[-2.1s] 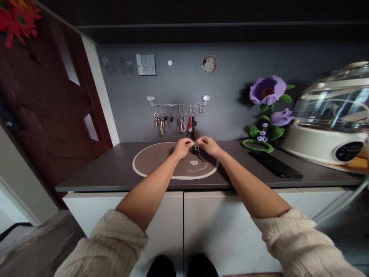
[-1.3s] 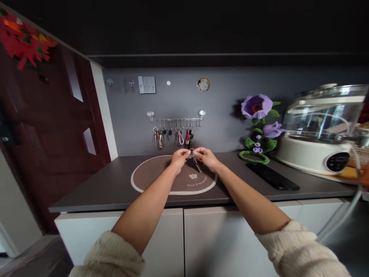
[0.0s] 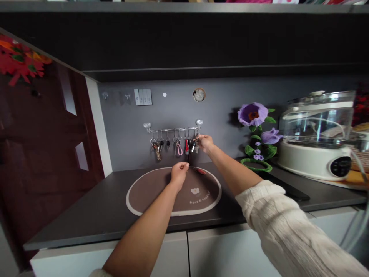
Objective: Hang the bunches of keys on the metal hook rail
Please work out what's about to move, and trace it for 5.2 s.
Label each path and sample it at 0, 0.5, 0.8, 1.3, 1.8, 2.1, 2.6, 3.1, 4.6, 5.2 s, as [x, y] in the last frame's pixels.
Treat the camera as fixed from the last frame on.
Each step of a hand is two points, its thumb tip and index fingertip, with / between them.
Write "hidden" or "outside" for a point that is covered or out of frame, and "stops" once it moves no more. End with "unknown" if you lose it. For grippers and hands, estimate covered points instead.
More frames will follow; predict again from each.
key with red-orange tag: [202, 172] [202, 172] [202, 172] [202, 172] [202, 172] [202, 172] [200, 172] [198, 171] [201, 163] [203, 144]
left hand: [189, 164]/[189, 165] [190, 163]/[189, 165] [189, 164]/[188, 165] [189, 164]/[189, 165] [188, 165]/[188, 165] [187, 165]/[188, 166] [187, 171]/[188, 170] [187, 173]/[188, 172] [190, 167]/[190, 167] [190, 168]/[191, 168]
right hand: [198, 137]/[197, 137] [196, 137]/[197, 137] [196, 140]/[196, 139] [197, 144]/[196, 144] [198, 153]/[199, 152] [197, 163]/[198, 162] [199, 168]/[197, 169] [196, 169]/[197, 172] [200, 155]/[201, 158] [202, 136]/[202, 139]

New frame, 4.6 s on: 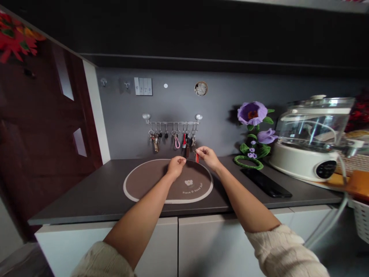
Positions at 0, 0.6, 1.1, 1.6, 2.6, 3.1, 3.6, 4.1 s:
key with red-orange tag: [197, 157] [201, 139] [199, 134] [199, 137] [196, 138] stops
left hand: [186, 161]/[187, 160] [186, 161]/[187, 162] [186, 161]/[187, 162] [186, 161]/[186, 162] [183, 158]/[176, 144] [163, 184]/[149, 150] [153, 156]/[143, 141] [163, 137]/[155, 133]
right hand: [196, 150]/[198, 152] [201, 131]/[200, 134] [199, 126]/[199, 129] [198, 130]/[199, 133] [195, 151]/[200, 140] [182, 180]/[196, 150] [190, 154]/[197, 140] [184, 136]/[196, 132]

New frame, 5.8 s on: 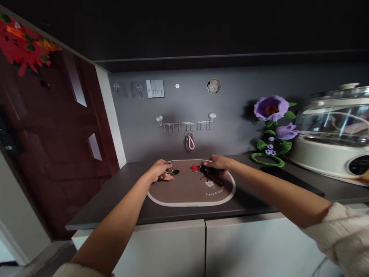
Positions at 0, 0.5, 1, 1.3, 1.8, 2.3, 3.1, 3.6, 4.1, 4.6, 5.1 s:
key bunch with brown-gold fob: [164, 175] [154, 178] [154, 178] [154, 178] [154, 178] [154, 178] [154, 178] [154, 178] [153, 181] [153, 179] [154, 175]
keys with pink loop strap: [190, 142] [189, 139] [186, 144] [184, 148] [183, 171] [178, 171] stops
left hand: [173, 165]/[169, 164] [170, 165]/[161, 168] [168, 162]/[163, 166] [166, 161]/[164, 164] [168, 155]/[166, 161] [153, 148]/[155, 164] [163, 161]/[163, 161] [168, 166]/[166, 168] [166, 165]/[167, 166] [164, 160]/[164, 161] [164, 154]/[163, 155]
right hand: [203, 165]/[209, 164] [185, 142]/[193, 140] unknown

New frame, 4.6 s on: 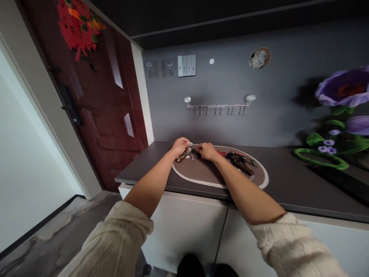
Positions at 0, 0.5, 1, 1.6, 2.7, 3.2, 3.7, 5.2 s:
key bunch with brown-gold fob: [183, 155] [185, 151] [190, 148] [195, 146] [190, 122] [190, 126] stops
left hand: [190, 142]/[190, 144] [190, 136]/[190, 138] [190, 135]/[190, 136] [195, 136]/[195, 138] [182, 135]/[184, 138] [181, 135]/[183, 137] [182, 138]/[184, 139] [189, 147]/[191, 149]
right hand: [197, 149]/[197, 153] [196, 141]/[194, 142] [196, 136]/[195, 138] [199, 134]/[197, 136] [194, 112]/[194, 113] [193, 115]/[194, 117] [194, 119]/[194, 120] [197, 150]/[195, 150]

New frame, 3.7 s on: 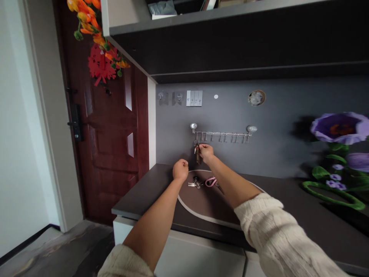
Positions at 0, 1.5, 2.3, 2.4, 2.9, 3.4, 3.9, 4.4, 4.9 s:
black-headed key: hidden [197, 180] [197, 173] [196, 173] [197, 172] [202, 166] [204, 146] [201, 142] [201, 144]
left hand: [186, 163]/[188, 164] [193, 174]/[195, 175] [196, 167]/[198, 168] [196, 167]/[198, 168] [197, 165]/[198, 165] [195, 166]/[197, 169] stops
right hand: [198, 144]/[198, 145] [201, 177]/[200, 178] [199, 171]/[197, 171] [199, 170]/[198, 170] [200, 168]/[199, 168] [205, 163]/[203, 164] [206, 144]/[206, 144] [204, 141]/[203, 140] [204, 143]/[203, 142]

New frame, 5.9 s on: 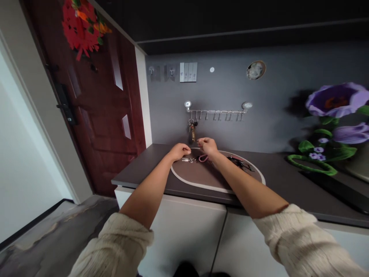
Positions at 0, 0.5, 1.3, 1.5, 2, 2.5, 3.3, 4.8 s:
small bunch of silver keys: [187, 160] [191, 159] [191, 153] [193, 148] [195, 147] [196, 152] [197, 149] [199, 127]
left hand: [190, 152]/[191, 152] [192, 162]/[193, 159] [193, 156]/[191, 153] [194, 150]/[192, 148] [195, 148]/[193, 145] [197, 152]/[195, 145] [197, 145]/[195, 145] [193, 149]/[195, 152]
right hand: [199, 141]/[197, 141] [199, 153]/[197, 152] [199, 153]/[196, 151] [198, 150]/[196, 150] [197, 147]/[196, 148] [198, 146]/[197, 147] [198, 145]/[198, 146] [202, 121]/[202, 121]

